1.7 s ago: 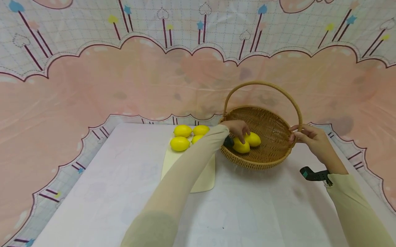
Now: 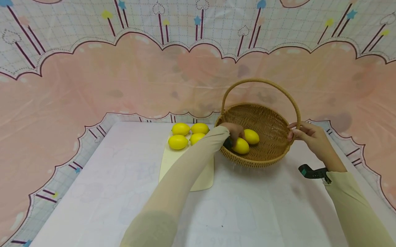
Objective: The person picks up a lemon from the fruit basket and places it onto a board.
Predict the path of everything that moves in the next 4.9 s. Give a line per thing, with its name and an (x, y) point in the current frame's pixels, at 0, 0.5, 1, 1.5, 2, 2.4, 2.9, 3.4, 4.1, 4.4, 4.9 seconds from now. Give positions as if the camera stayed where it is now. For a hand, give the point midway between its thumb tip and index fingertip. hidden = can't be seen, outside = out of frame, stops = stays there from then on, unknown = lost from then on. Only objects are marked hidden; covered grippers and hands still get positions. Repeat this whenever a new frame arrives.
yellow lemon: (241, 146) (242, 148) (244, 149) (244, 151) (243, 151) (245, 149) (247, 145) (252, 138) (257, 124) (257, 119) (253, 112)
left hand: (237, 144) (238, 146) (240, 146) (239, 149) (236, 150) (239, 148) (242, 144) (246, 139) (251, 125) (252, 120) (249, 113)

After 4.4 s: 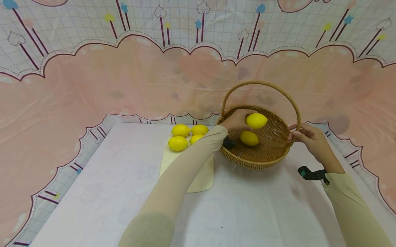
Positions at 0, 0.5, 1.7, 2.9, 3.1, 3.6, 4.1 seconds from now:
yellow lemon: (256, 121) (252, 114) (210, 125) (197, 156) stops
left hand: (251, 121) (248, 115) (207, 126) (193, 157) stops

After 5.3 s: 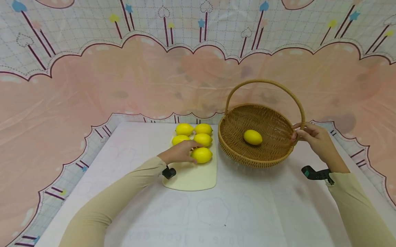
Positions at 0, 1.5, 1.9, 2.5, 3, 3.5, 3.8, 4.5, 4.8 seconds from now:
left hand: (197, 155) (198, 153) (198, 153) (197, 157) (198, 157) (198, 155) (198, 152) (231, 124) (246, 122)

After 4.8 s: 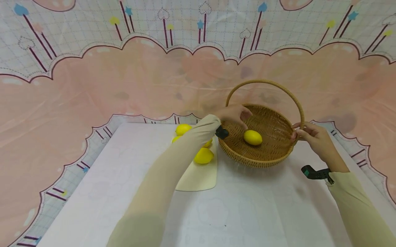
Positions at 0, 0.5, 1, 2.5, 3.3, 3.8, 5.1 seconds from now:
yellow lemon: (252, 138) (252, 138) (253, 138) (251, 149) (252, 150) (255, 151) (265, 123)
left hand: (246, 122) (255, 127) (250, 131) (246, 148) (246, 149) (249, 150) (261, 123)

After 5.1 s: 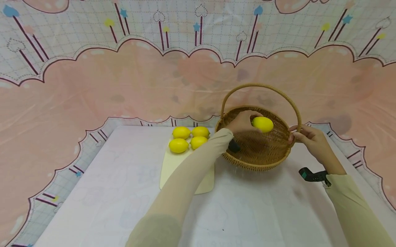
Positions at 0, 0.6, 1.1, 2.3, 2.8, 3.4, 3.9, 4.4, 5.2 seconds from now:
yellow lemon: (262, 125) (259, 117) (234, 124) (174, 154) (173, 161) (173, 163) (171, 164) (173, 164) (167, 187)
left hand: (258, 125) (255, 117) (231, 123) (173, 152) (172, 159) (171, 161) (170, 162) (172, 162) (168, 137)

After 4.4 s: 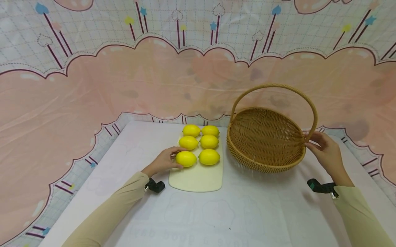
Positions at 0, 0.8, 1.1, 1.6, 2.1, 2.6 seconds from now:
yellow lemon: (186, 159) (183, 179) (183, 179) (180, 206) (174, 185) (189, 152)
left hand: (182, 159) (180, 134) (196, 121) (180, 211) (173, 188) (187, 153)

